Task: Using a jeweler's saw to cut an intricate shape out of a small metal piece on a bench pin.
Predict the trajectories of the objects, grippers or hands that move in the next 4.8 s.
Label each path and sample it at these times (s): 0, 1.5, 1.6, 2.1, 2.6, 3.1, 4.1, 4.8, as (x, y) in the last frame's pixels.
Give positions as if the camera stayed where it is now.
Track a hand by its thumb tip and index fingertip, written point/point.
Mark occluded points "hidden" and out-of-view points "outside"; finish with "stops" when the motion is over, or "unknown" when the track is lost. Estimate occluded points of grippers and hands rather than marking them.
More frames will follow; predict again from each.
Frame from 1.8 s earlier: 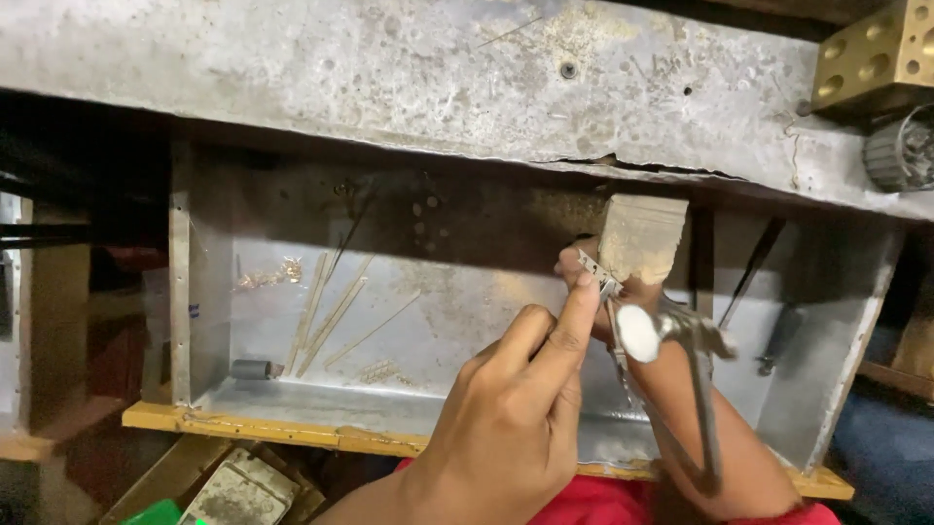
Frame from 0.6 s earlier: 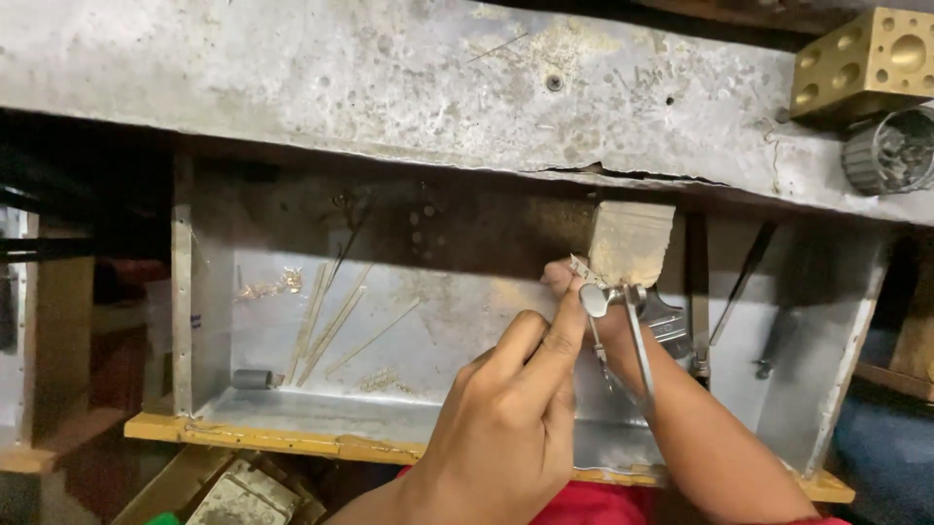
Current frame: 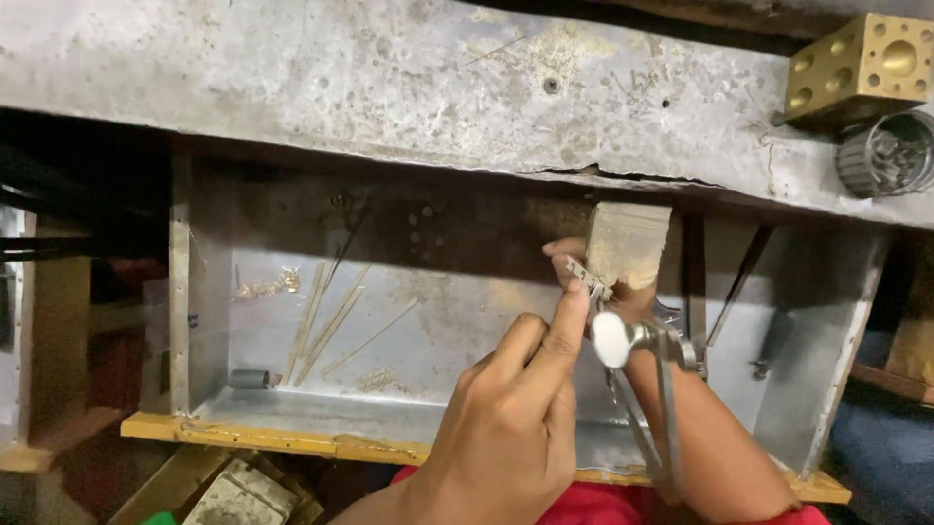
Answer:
jeweler's saw: (651, 382) (650, 347) (629, 332) (635, 346) (655, 356) (624, 330) (666, 372) (653, 353)
right hand: (612, 270)/(548, 258) (566, 261)/(541, 260) (545, 263)/(536, 266) (565, 268)/(542, 269) (600, 264)/(549, 254) (546, 263)/(540, 270) (569, 261)/(563, 254) (608, 259)/(558, 256)

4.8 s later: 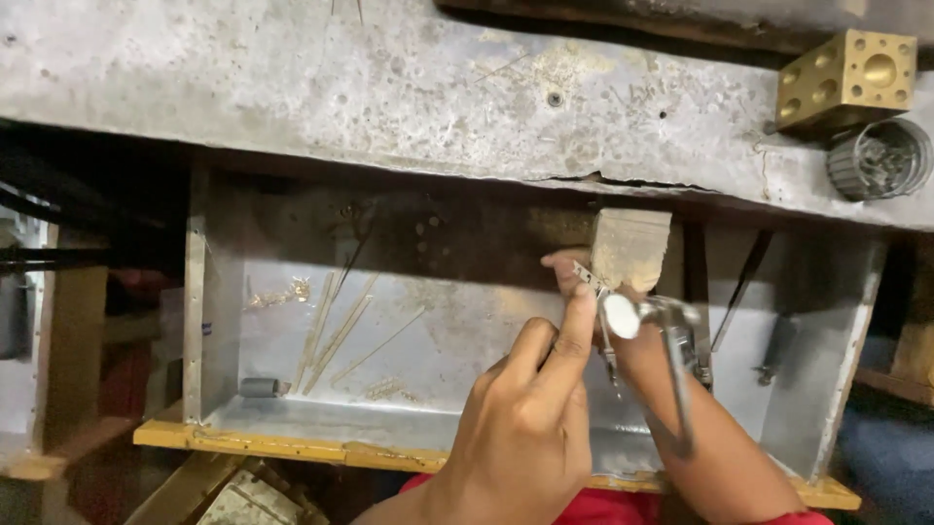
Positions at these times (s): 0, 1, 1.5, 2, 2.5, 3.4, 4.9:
jeweler's saw: (657, 356) (688, 381) (685, 382) (685, 369) (691, 397) (629, 338) (644, 344)
right hand: (611, 263)/(561, 261) (568, 277)/(559, 286) (576, 281)/(551, 284) (584, 277)/(549, 277) (565, 271)/(563, 277) (554, 267)/(545, 272) (555, 259)/(544, 265)

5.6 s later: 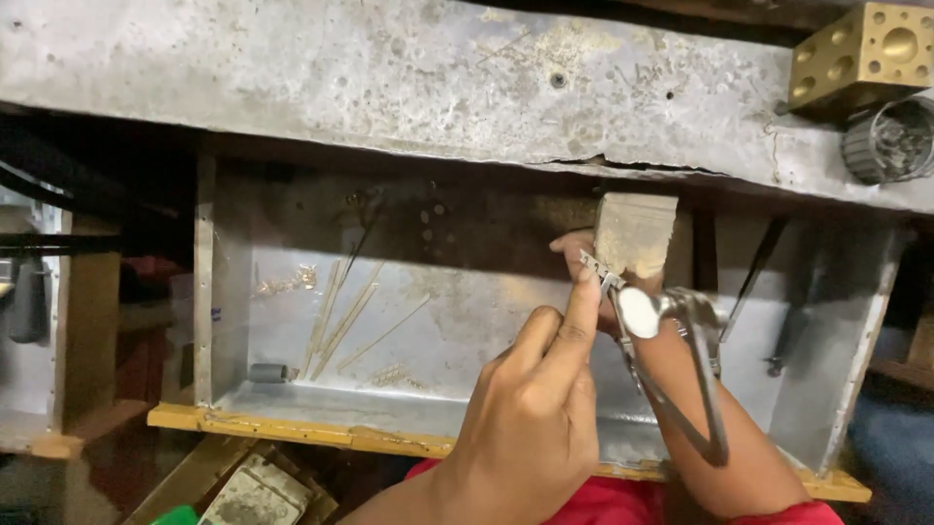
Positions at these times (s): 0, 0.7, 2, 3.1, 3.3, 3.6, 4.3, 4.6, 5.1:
jeweler's saw: (674, 359) (632, 318) (626, 315) (611, 298) (617, 289) (626, 286) (821, 309) (825, 288) (796, 318)
small pierced metal strip: (600, 268) (591, 263) (594, 262) hidden hidden hidden (600, 303) (601, 315) (579, 307)
small red-handled pliers: hidden hidden hidden hidden hidden hidden hidden (561, 375) (543, 365)
left hand: (570, 364)/(590, 276) (572, 365)/(590, 274) (573, 359)/(596, 277) (563, 362)/(597, 288) (564, 361)/(601, 284) (569, 362)/(608, 289) (562, 386)/(592, 305) (563, 389)/(595, 316) (550, 375)/(572, 311)
right hand: (565, 248)/(553, 254) (577, 266)/(557, 263) (563, 262)/(568, 264) (563, 275)/(565, 278) (574, 272)/(562, 268) (571, 271)/(558, 270) (623, 275)/(603, 287) (609, 302)/(598, 304) (584, 328)/(589, 319)

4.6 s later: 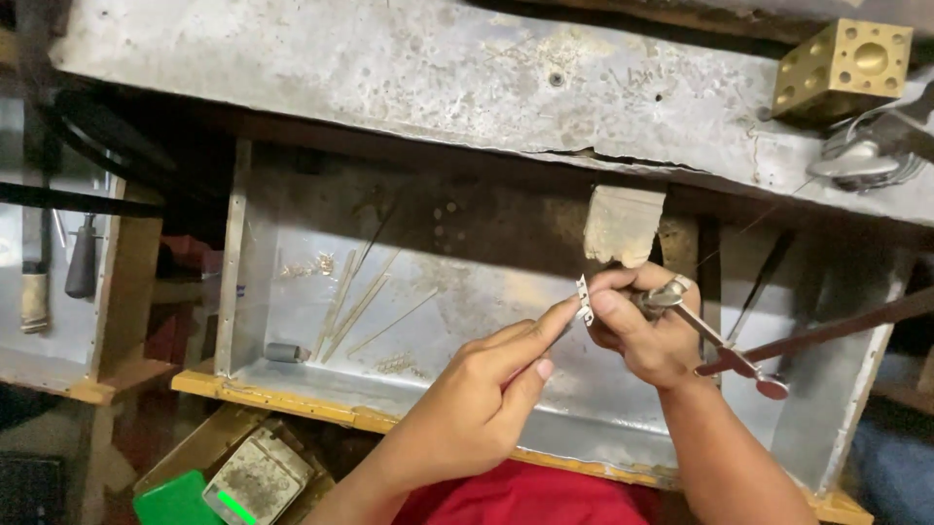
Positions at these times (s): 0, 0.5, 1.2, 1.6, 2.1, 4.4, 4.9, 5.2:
jeweler's saw: (803, 292) (773, 318) (783, 326) (784, 342) (784, 349) (680, 354) (686, 358) (697, 354)
small pierced metal strip: (584, 299) (568, 295) (585, 307) (599, 308) (608, 299) (640, 256) stops
small red-handled pliers: (543, 351) (528, 343) (576, 321) hidden hidden hidden hidden hidden
left hand: (543, 364)/(579, 300) (534, 352)/(560, 297) (542, 363)/(580, 300) (553, 364)/(589, 302) (554, 367)/(595, 304) (583, 338)/(622, 266) stops
right hand: (599, 295)/(590, 297) (574, 318)/(580, 310) (595, 296)/(596, 304) (616, 286)/(618, 302) (623, 290)/(614, 303) (629, 280)/(612, 287) (629, 284)/(617, 269) (632, 282)/(611, 281)

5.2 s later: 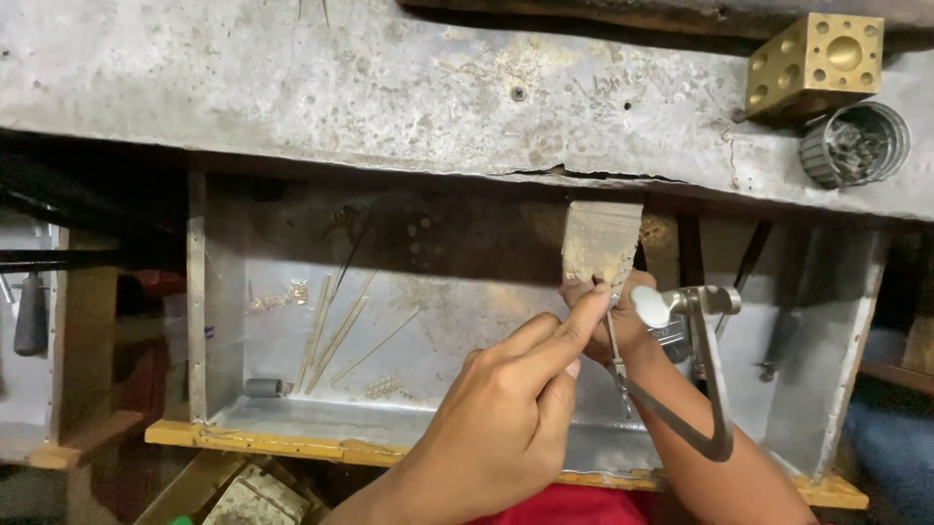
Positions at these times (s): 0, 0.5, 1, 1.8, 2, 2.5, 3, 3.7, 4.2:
jeweler's saw: (686, 354) (678, 361) (642, 345) (628, 343) (654, 356) (635, 345) (683, 382) (680, 385) (678, 359)
left hand: (566, 368)/(604, 287) (559, 371)/(607, 290) (559, 372)/(609, 290) (559, 377)/(599, 300) (554, 378)/(602, 295) (555, 378)/(601, 299) (552, 381)/(604, 294) (547, 378)/(605, 293) (565, 367)/(606, 297)
right hand: (616, 285)/(594, 285) (568, 287)/(568, 300) (606, 272)/(604, 267) (624, 277)/(579, 268) (598, 272)/(578, 269) (614, 272)/(576, 264) (593, 267)/(572, 264) (575, 270)/(568, 272) (582, 282)/(596, 309)

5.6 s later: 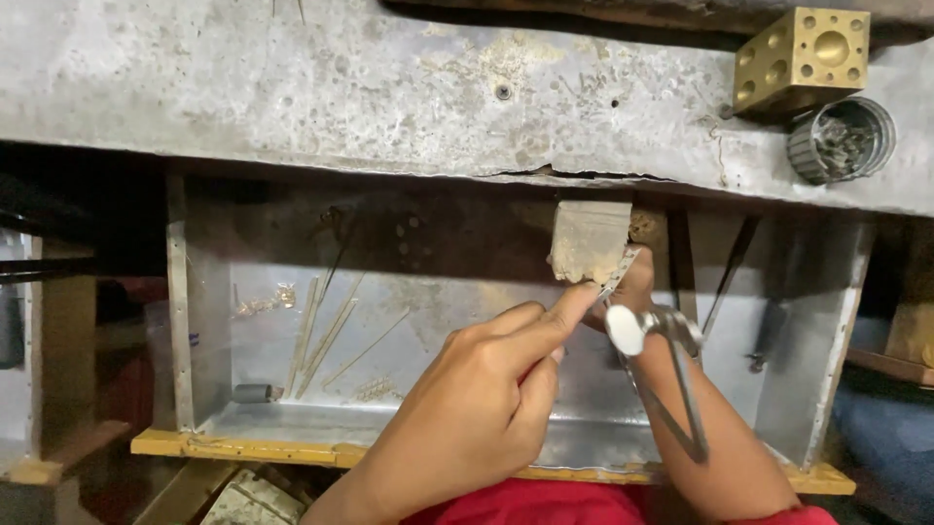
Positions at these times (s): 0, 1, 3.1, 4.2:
jeweler's saw: (660, 367) (669, 380) (657, 328) (679, 370)
right hand: (584, 261)/(595, 286) (580, 261)/(570, 246) (581, 266)/(568, 264) (599, 256)/(566, 254)

